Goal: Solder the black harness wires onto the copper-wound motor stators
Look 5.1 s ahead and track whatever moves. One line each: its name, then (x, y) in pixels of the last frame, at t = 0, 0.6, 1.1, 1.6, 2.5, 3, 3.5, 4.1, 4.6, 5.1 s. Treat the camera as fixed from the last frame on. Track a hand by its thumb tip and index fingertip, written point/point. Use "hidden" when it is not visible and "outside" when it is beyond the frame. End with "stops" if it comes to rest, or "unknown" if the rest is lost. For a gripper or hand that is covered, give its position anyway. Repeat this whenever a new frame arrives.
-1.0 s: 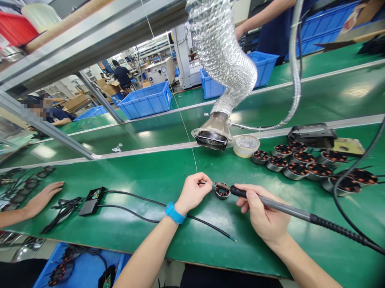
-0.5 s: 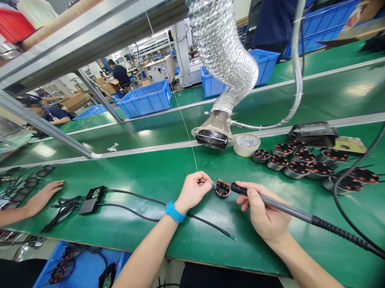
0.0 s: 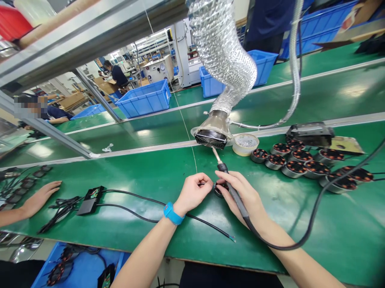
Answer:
grey soldering iron: (236, 196) (233, 198) (276, 209) (271, 209) (242, 200) (231, 199) (239, 201) (240, 198) (283, 221) (275, 218)
right hand: (222, 185)/(215, 173) (221, 187)/(213, 175) (250, 192)/(241, 195) (246, 192)/(237, 197) (228, 187)/(222, 179) (221, 187)/(212, 177) (224, 192)/(220, 179) (224, 187)/(222, 177) (254, 201)/(248, 203) (247, 201)/(241, 201)

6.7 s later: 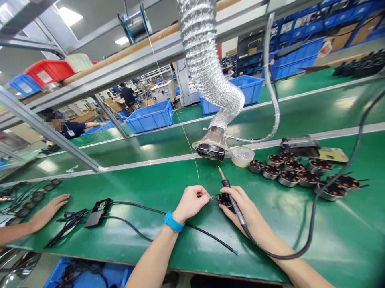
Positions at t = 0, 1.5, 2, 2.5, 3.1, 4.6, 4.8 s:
grey soldering iron: (236, 206) (259, 213) (253, 210) (247, 208) (248, 208) (368, 254) (370, 220)
copper-wound motor stator: (225, 200) (246, 206) (245, 206) (241, 205) (240, 206) (237, 206) (221, 196)
left hand: (209, 197)/(209, 200) (243, 207)/(233, 206) (240, 207)/(232, 206) (235, 206)/(227, 204) (235, 212)/(228, 205) (215, 198)/(214, 201) (205, 181)/(204, 183)
right hand: (224, 202)/(221, 191) (244, 208)/(243, 195) (242, 204)/(238, 192) (239, 205)/(230, 191) (240, 203)/(234, 192) (338, 227)/(333, 212) (348, 202)/(344, 189)

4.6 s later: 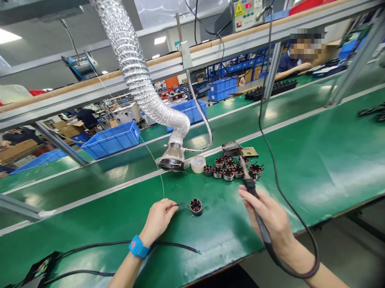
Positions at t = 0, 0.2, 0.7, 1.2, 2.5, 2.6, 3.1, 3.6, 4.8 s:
grey soldering iron: (257, 212) (261, 190) (251, 198) (197, 217) (198, 216) (199, 217) (197, 211) (197, 203) hidden
copper-wound motor stator: (196, 207) (184, 202) (171, 189) stops
copper-wound motor stator: (251, 178) (250, 177) (243, 191) (187, 211) (187, 212) (187, 212) (185, 210) (184, 205) hidden
black cable harness with control box: (108, 243) (108, 244) (105, 242) (105, 242) (105, 242) (105, 242) (107, 243) (104, 240) (96, 240)
left hand: (177, 206)/(178, 209) (169, 192)/(169, 195) (168, 215)/(172, 225) (183, 214)/(181, 225) (179, 201)/(178, 212) (181, 204)/(181, 212) (192, 248)/(191, 240) (176, 198)/(178, 200) (175, 199)/(175, 199)
right hand: (246, 200)/(239, 191) (252, 182)/(248, 173) (241, 193)/(237, 185) (188, 214)/(183, 205) (189, 215)/(185, 206) (189, 216)/(185, 207) (187, 212)/(184, 203) (185, 205)/(182, 196) unknown

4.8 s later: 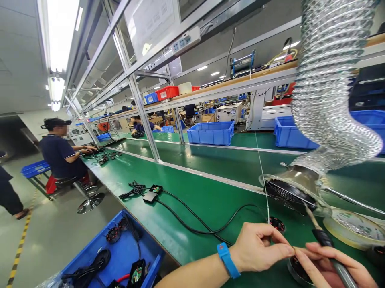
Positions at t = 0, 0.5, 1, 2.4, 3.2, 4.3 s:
grey soldering iron: hidden hidden (343, 273) outside outside outside
copper-wound motor stator: hidden hidden (307, 277) (321, 287) (305, 275) (305, 275)
black cable harness with control box: (186, 207) (186, 207) (189, 206) (196, 209) stops
left hand: (310, 260)/(293, 252) (293, 245)/(278, 243) (300, 273)/(289, 263) (301, 268)/(288, 271) (291, 255)/(285, 258) (290, 255)/(285, 258)

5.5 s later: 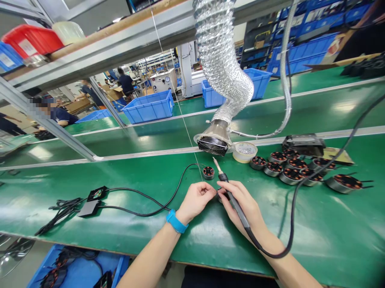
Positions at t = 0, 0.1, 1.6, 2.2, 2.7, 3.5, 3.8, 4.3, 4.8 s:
grey soldering iron: (236, 205) (241, 206) (283, 225) (277, 221) (237, 201) (236, 206) (238, 210) (268, 217) (281, 226)
right hand: (224, 194)/(218, 183) (227, 194)/(222, 182) (260, 206)/(247, 207) (254, 202)/(244, 200) (224, 197)/(222, 180) (224, 195)/(219, 182) (226, 198)/(220, 186) (244, 200)/(241, 194) (255, 207)/(246, 209)

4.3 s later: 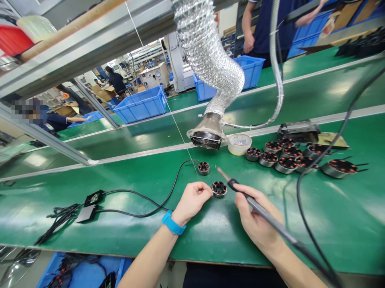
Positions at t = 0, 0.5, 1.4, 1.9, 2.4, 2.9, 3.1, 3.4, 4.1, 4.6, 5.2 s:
grey soldering iron: (262, 210) (275, 218) (277, 212) (232, 194) (238, 199) (247, 204) (248, 203) (247, 204) (248, 204) (247, 203) (239, 199)
copper-wound motor stator: (219, 190) (219, 190) (219, 190) (220, 189) (230, 194) (234, 197) (235, 197) (235, 197) (233, 196) (234, 196) (229, 192)
left hand: (214, 192)/(213, 195) (215, 191)/(214, 195) (213, 192)/(214, 195) (213, 191)/(215, 195) (212, 190)/(210, 193) (213, 175)/(218, 173) (238, 193)/(222, 193) (232, 192)/(219, 196) (229, 191)/(218, 198) (228, 196)/(221, 195) (227, 196)/(219, 196)
right hand: (238, 194)/(234, 188) (249, 200)/(240, 202) (250, 195)/(242, 195) (220, 192)/(218, 174) (229, 196)/(225, 185) (234, 200)/(235, 185) (234, 199)/(234, 185) (235, 199)/(234, 185) (234, 199)/(233, 186) (234, 199)/(233, 187) (228, 192)/(220, 183)

